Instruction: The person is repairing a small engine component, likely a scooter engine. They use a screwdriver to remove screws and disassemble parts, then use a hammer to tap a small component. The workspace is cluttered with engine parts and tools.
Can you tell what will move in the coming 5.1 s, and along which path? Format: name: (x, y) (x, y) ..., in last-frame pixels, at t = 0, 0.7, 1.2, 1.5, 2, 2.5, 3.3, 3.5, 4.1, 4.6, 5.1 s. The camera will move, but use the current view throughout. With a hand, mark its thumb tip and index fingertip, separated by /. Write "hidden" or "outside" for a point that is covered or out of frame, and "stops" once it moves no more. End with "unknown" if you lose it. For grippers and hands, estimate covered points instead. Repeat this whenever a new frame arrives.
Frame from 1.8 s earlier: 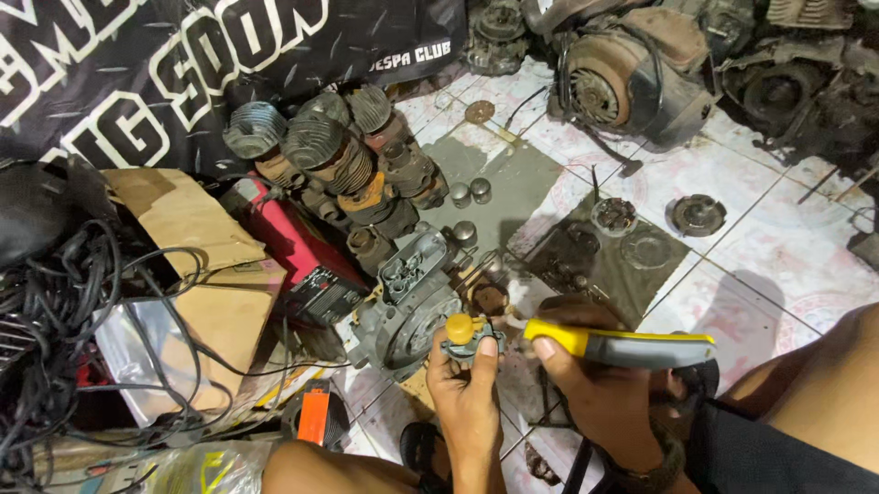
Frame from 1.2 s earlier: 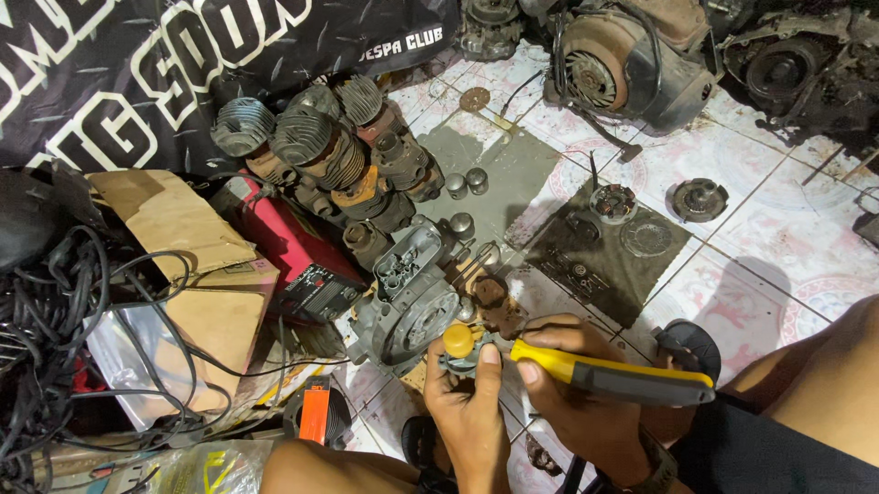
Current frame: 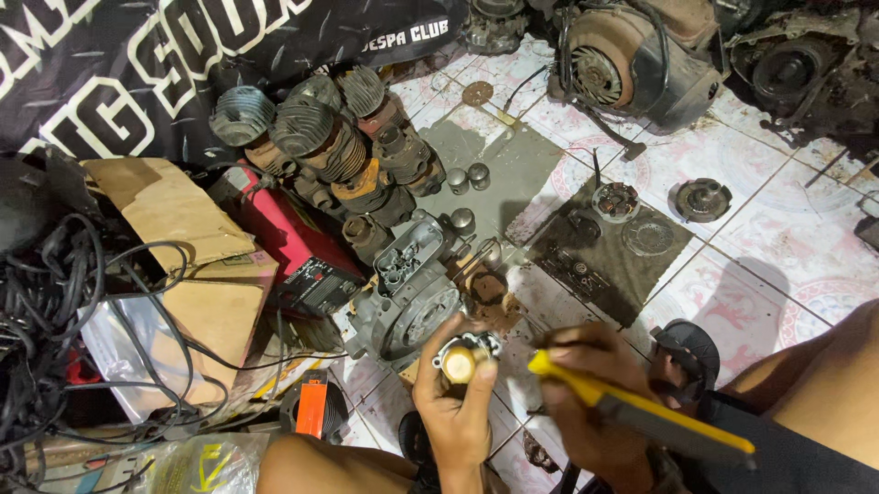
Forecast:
yellow and grey screwdriver: (621, 405) (583, 391) (584, 392) (585, 391) (582, 389) (576, 391) (580, 394) (582, 392) (593, 375) (687, 252) (618, 303)
yellow carburetor float with metal cover: (459, 364) (471, 355) (481, 353) (487, 351) (492, 350) (490, 349) (492, 352) (492, 352) (490, 349) (537, 281) (562, 267)
small metal carburetor body: (472, 349) (482, 368) (487, 366) (491, 367) hidden hidden hidden hidden hidden (544, 305) (565, 287)
left hand: (490, 361)/(456, 319) (469, 379)/(482, 323) (476, 376)/(486, 326) (483, 376)/(470, 306) (478, 365)/(495, 328) (480, 360)/(494, 331) (478, 363)/(496, 334) (478, 364)/(498, 336) (478, 360)/(501, 336) (525, 288)/(535, 268) (555, 272)/(559, 263)
right hand: (552, 378)/(554, 357) (520, 385)/(537, 353) (521, 379)/(536, 354) (529, 377)/(540, 352) (529, 376)/(537, 347) (527, 377)/(534, 348) (526, 382)/(535, 351) (529, 379)/(536, 350) (538, 366)/(542, 342) (649, 251)/(665, 230) (608, 310)/(623, 287)

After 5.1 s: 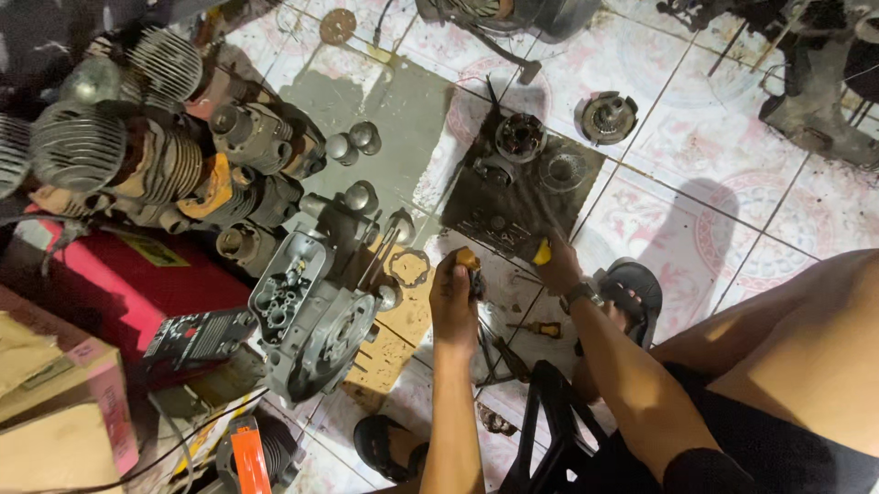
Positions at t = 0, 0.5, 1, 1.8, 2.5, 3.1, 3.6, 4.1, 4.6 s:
yellow and grey screwdriver: (543, 252) (571, 242) (552, 221) (554, 213) (552, 216) (557, 216) (557, 215) (520, 232) (515, 252)
yellow carburetor float with metal cover: (467, 259) (491, 252) (521, 240) (520, 236) (521, 236) (526, 240) (510, 230) (461, 259) (456, 275)
small metal carburetor body: (475, 283) (496, 269) (510, 253) (507, 252) (510, 258) (511, 258) (491, 254) (445, 300) (439, 323)
left hand: (460, 269)/(464, 253) (483, 252)/(484, 243) (522, 244)/(519, 236) (521, 255)/(514, 237) (522, 251)/(522, 245) (522, 253)/(519, 247) (499, 244)/(502, 238) (459, 283)/(461, 274) (458, 306)/(456, 300)
right hand: (535, 262)/(544, 234) (555, 238)/(563, 224) (523, 241)/(527, 221) (522, 228)/(530, 209) (524, 230)/(528, 211) (524, 233)/(535, 215) (515, 237)/(515, 206) (466, 264)/(464, 234) (462, 284)/(457, 252)

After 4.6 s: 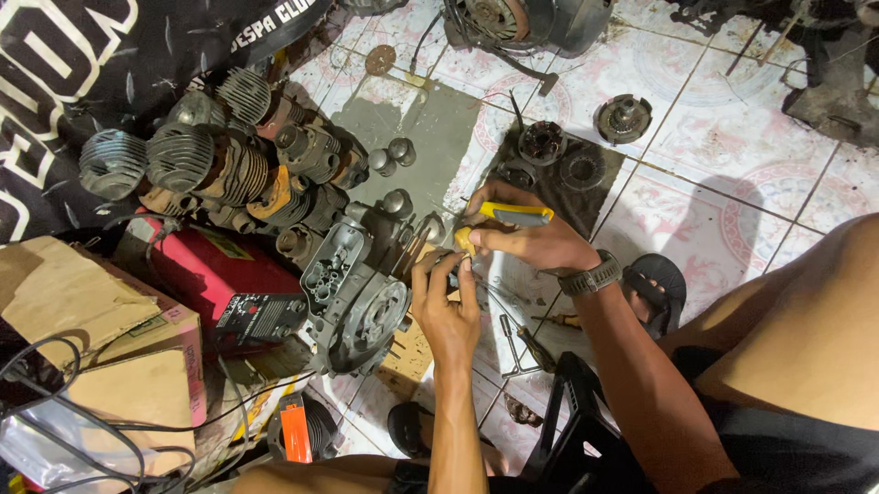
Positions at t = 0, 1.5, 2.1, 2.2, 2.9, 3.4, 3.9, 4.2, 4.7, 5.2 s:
yellow and grey screwdriver: (512, 214) (568, 239) (585, 205) (589, 197) (587, 206) (582, 228) (594, 216) (599, 200) (502, 248) (470, 322)
yellow carburetor float with metal cover: (466, 239) hidden hidden hidden (566, 235) (564, 242) stops
small metal carburetor body: (449, 273) (524, 246) (530, 229) (533, 224) (543, 226) (535, 251) (538, 252) (529, 261) (481, 279) (437, 349)
left hand: (464, 259)/(463, 254) (537, 240)/(538, 238) (540, 225)/(542, 222) (544, 221)/(546, 218) (553, 215)/(550, 216) (542, 248)/(544, 252) (546, 247)/(547, 256) (537, 257)/(540, 258) (481, 269)/(492, 269) (439, 347)/(443, 343)
right hand: (467, 240)/(465, 217) (559, 244)/(571, 213) (551, 214)/(556, 205) (553, 210)/(557, 204) (561, 212)/(576, 194) (574, 228)/(583, 211) (586, 218)/(591, 199) (591, 188)/(590, 180) (491, 245)/(497, 232) (475, 320)/(459, 299)

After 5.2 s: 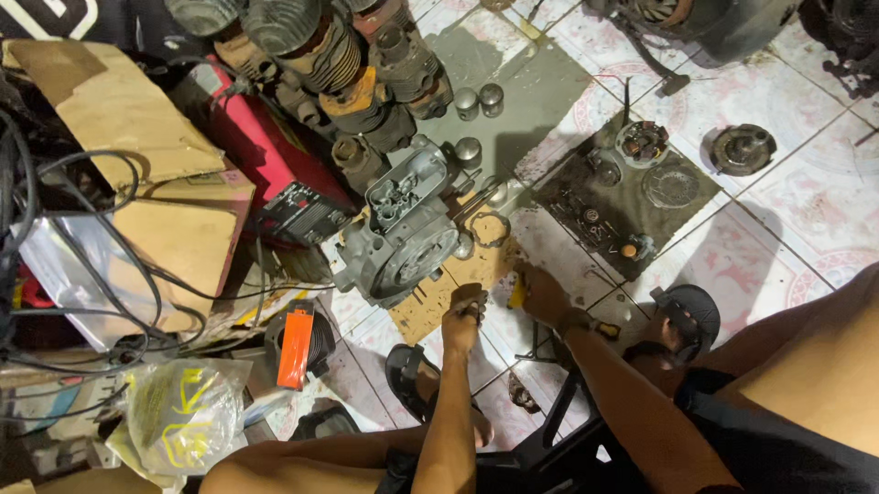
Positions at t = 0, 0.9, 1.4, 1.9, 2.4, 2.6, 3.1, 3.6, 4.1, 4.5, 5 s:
yellow and grey screwdriver: (518, 292) (491, 313) stops
small metal carburetor body: (471, 306) (470, 305) (464, 314) (455, 311) (450, 275) (455, 273) (396, 240) (346, 212) (366, 197) stops
metal T-handle socket wrench: (534, 343) (534, 343) (529, 336) (483, 312) (443, 232) (443, 222) (426, 168) (352, 133) (347, 150) (348, 153) (348, 162)
left hand: (474, 305)/(478, 302) (476, 302)/(483, 307) (470, 312)/(477, 320) (466, 298)/(472, 301) (450, 277)/(460, 273) (469, 277)/(473, 272) (382, 248)/(396, 269) (344, 216)/(346, 202) (383, 203)/(379, 183) (391, 195)/(382, 183) (393, 197)/(384, 189)
right hand: (522, 292)/(514, 266) (542, 292)/(544, 293) (515, 342)/(507, 327) (485, 316)/(475, 310) (445, 244)/(459, 235) (459, 216)/(457, 224) (440, 197)/(439, 194) (373, 126)/(378, 120) (355, 140)/(360, 141) (353, 147)/(360, 147) (349, 155)/(362, 162)

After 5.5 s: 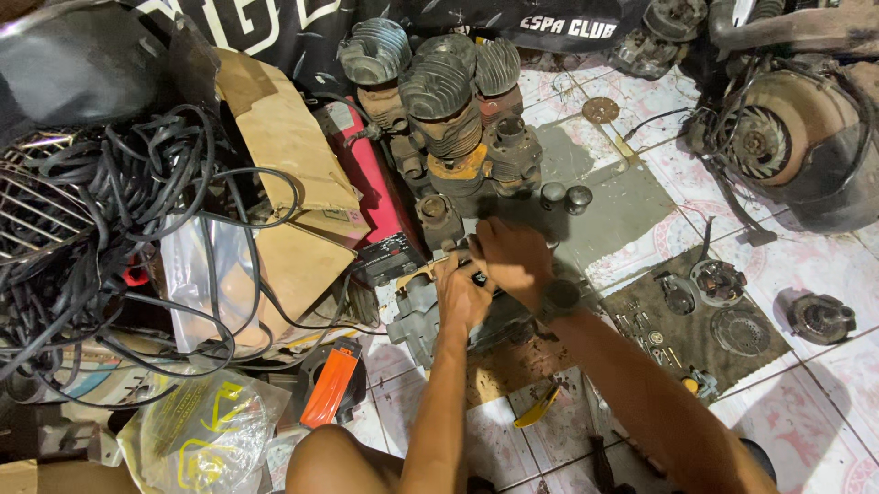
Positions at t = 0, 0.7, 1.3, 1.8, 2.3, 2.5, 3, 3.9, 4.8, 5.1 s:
metal T-handle socket wrench: (471, 244) (473, 248) (474, 253) (496, 251) (499, 250) (500, 250) (500, 248) stops
left hand: (491, 279)/(490, 276) (492, 281)/(492, 270) (489, 282)/(487, 274) (486, 279)/(487, 270) (488, 280)/(486, 270) (488, 280)/(485, 270) (490, 276)/(488, 263) (491, 281)/(487, 268) (474, 279)/(488, 265) (472, 278)/(488, 266)
right hand: (475, 248)/(486, 241) (480, 245)/(490, 242) (470, 250)/(481, 243) (492, 276)/(508, 264) (483, 266)/(497, 268) (481, 264)/(499, 267) (518, 238)/(498, 237) (485, 267)/(498, 263) (493, 270)/(501, 273) (492, 275)/(505, 265)

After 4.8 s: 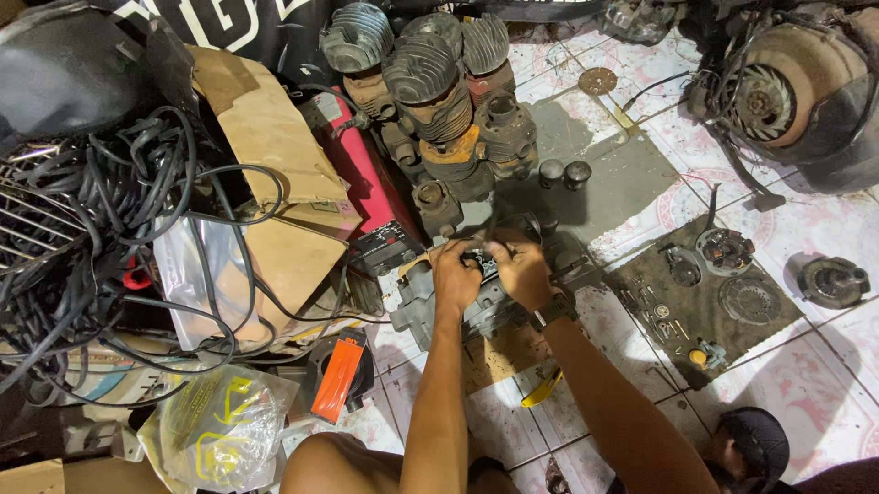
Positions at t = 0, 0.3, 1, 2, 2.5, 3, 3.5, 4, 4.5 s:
small metal carburetor body: (467, 258) (467, 257) (467, 257) (469, 256) (466, 253) (459, 249) (461, 245) (461, 250) (613, 285)
metal T-handle socket wrench: (489, 231) (489, 230) (489, 229) (491, 230) (486, 229) (466, 217) (466, 217) (492, 223) (616, 232)
left hand: (470, 263)/(483, 248) (468, 262)/(483, 249) (467, 262)/(482, 251) (472, 259)/(483, 249) (481, 246)/(476, 232) (471, 244)/(465, 240) (473, 243)/(464, 239) (475, 244)/(460, 236) (644, 291)/(627, 280)
right hand: (490, 253)/(498, 256) (489, 258)/(501, 248) (493, 253)/(503, 250) (504, 226)/(509, 221) (494, 232)/(503, 219) (506, 224)/(523, 236) (506, 237)/(531, 224) (547, 247)/(553, 250) (692, 309)/(698, 307)

